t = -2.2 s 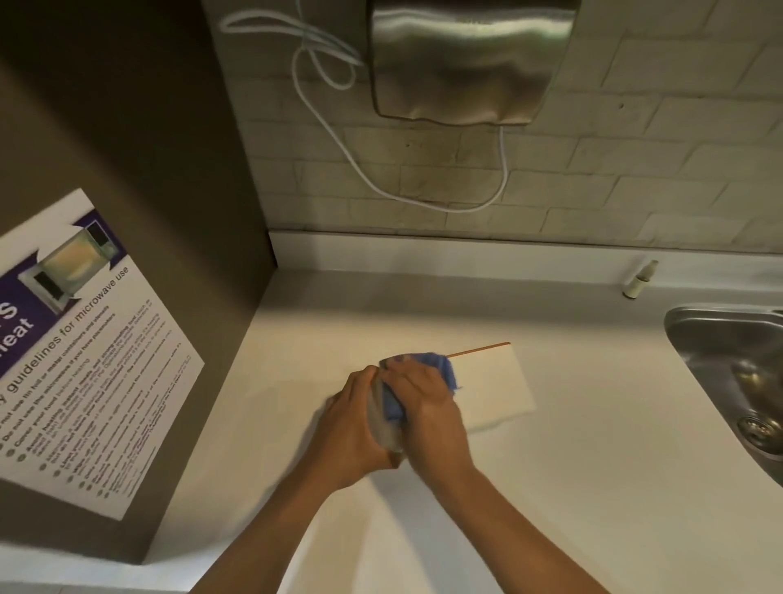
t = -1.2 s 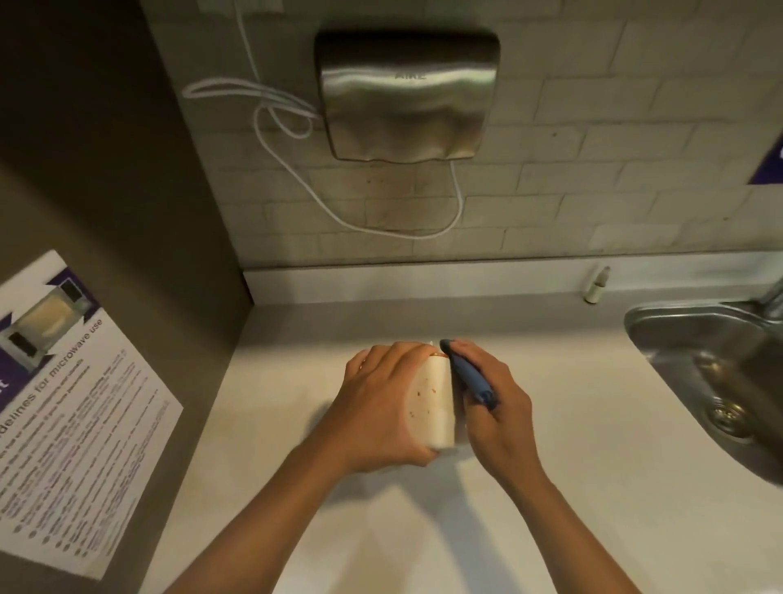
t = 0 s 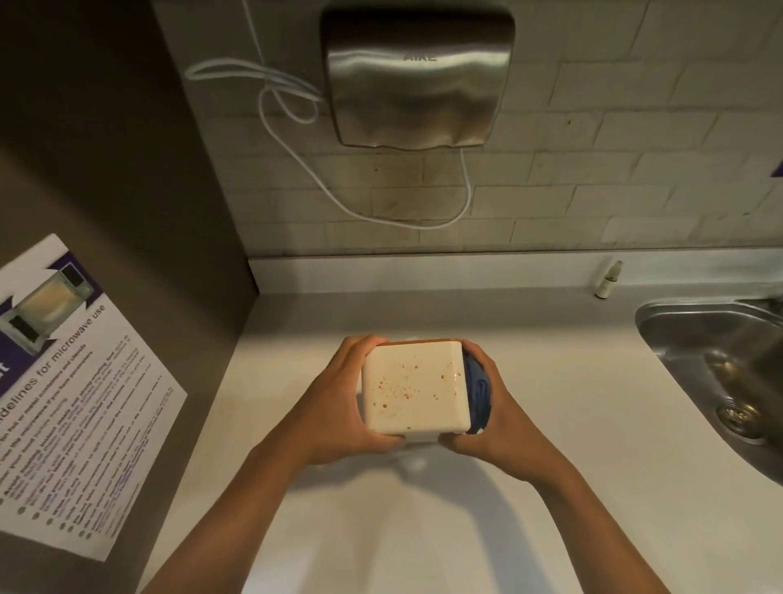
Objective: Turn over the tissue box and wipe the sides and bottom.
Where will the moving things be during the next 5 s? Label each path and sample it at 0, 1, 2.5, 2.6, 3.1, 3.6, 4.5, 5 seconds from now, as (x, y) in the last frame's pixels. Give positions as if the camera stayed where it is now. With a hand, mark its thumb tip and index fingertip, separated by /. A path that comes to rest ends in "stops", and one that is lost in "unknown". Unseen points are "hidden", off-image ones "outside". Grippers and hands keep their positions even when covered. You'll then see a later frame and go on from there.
white tissue box with wooden lid: (415, 388) (430, 393) (441, 394) (441, 391) (442, 388) (443, 392) (443, 388) (443, 382)
blue cloth: (477, 392) (500, 426) (476, 373) (472, 375) (457, 391) (440, 395) (444, 417) (451, 440)
left hand: (413, 445)/(394, 343) (434, 449)/(406, 348) (446, 445)/(418, 347) (441, 445)/(416, 346) (442, 444)/(418, 348) (437, 437)/(419, 359) (436, 443)/(413, 343) (434, 432)/(412, 340)
right hand: (435, 438)/(461, 345) (493, 444)/(491, 390) (461, 396)/(463, 350) (441, 397)/(431, 361) (440, 411)/(420, 375) (406, 411)/(406, 385) (424, 449)/(402, 407) (436, 474)/(415, 425)

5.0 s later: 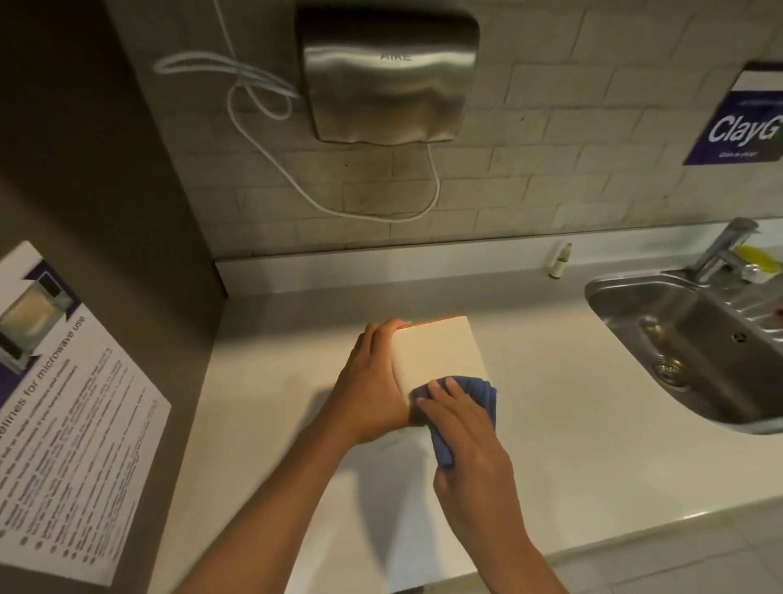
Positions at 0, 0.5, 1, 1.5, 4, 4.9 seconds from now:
white tissue box with wooden lid: (439, 361) (439, 360) (435, 356) (435, 359) (437, 356) (427, 348)
blue cloth: (455, 412) (471, 407) (482, 378) (475, 368) (436, 365) (486, 342)
left hand: (436, 407)/(406, 325) (432, 410)/(405, 324) (436, 410)/(407, 321) (435, 412)/(408, 323) (442, 406)/(404, 324) (444, 392)/(426, 304)
right hand: (443, 445)/(422, 402) (459, 429)/(440, 394) (479, 408)/(463, 365) (474, 396)/(458, 354) (422, 391)/(400, 385) (465, 353)/(445, 341)

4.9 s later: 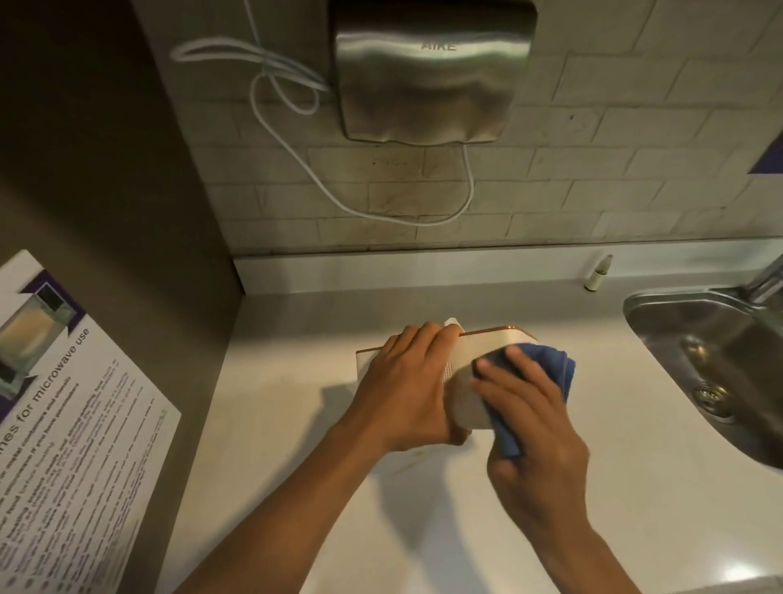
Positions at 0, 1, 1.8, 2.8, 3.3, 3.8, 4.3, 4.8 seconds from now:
white tissue box with wooden lid: (455, 377) (435, 384) (442, 371) (439, 392) (430, 396) (437, 403) (447, 407) (435, 405)
blue cloth: (529, 386) (493, 449) (496, 438) (511, 430) (545, 436) (508, 446) (446, 454) (429, 455)
left hand: (472, 429)/(457, 327) (485, 447)/(476, 328) (410, 434)/(381, 326) (413, 446)/(385, 355) (400, 448)/(374, 356) (407, 452)/(387, 365) (425, 452)/(398, 356) (394, 444)/(379, 357)
right hand: (503, 398)/(479, 378) (498, 382)/(467, 366) (491, 390)/(465, 378) (477, 450)/(491, 391) (496, 432)/(495, 393) (461, 434)/(453, 399) (424, 450)/(401, 412) (401, 439)/(383, 425)

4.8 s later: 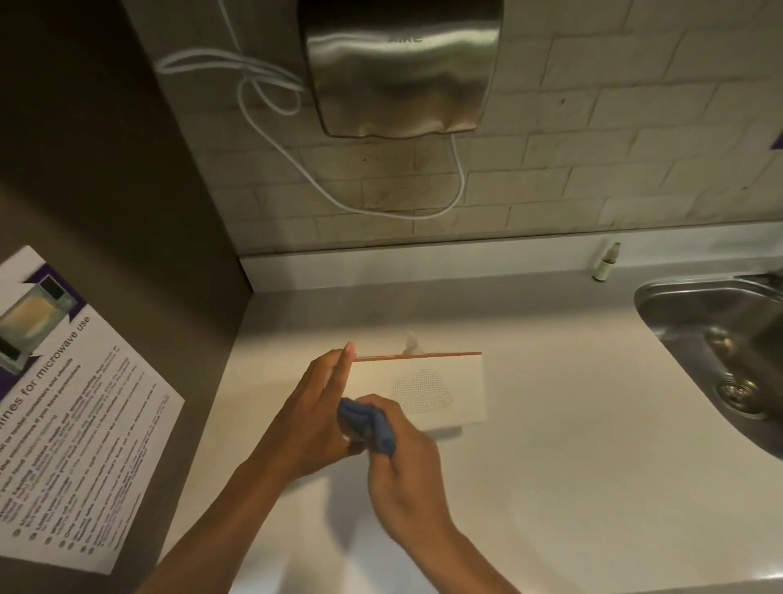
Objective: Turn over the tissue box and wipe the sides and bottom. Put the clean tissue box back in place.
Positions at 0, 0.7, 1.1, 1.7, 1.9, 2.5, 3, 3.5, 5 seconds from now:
white tissue box with wooden lid: (414, 391) (411, 384) (405, 384) (399, 398) (401, 398) (402, 402) (386, 404) (381, 410) (380, 419)
blue cloth: (367, 424) (408, 412) (403, 435) (521, 425) (534, 431) stops
left hand: (376, 428)/(357, 343) (384, 434)/(358, 342) (375, 428)/(350, 350) (362, 459)/(343, 373) (365, 462)/(346, 376) (368, 457)/(348, 375) (317, 385)/(312, 374) (318, 413)/(310, 387) (319, 422)/(314, 396)
right hand: (372, 420)/(351, 405) (405, 420)/(395, 391) (417, 415)/(409, 398) (533, 402)/(529, 396) (540, 400)/(553, 370) (445, 365)/(451, 374) (437, 388)/(440, 374) (435, 403)/(430, 383) (439, 410)/(440, 388)

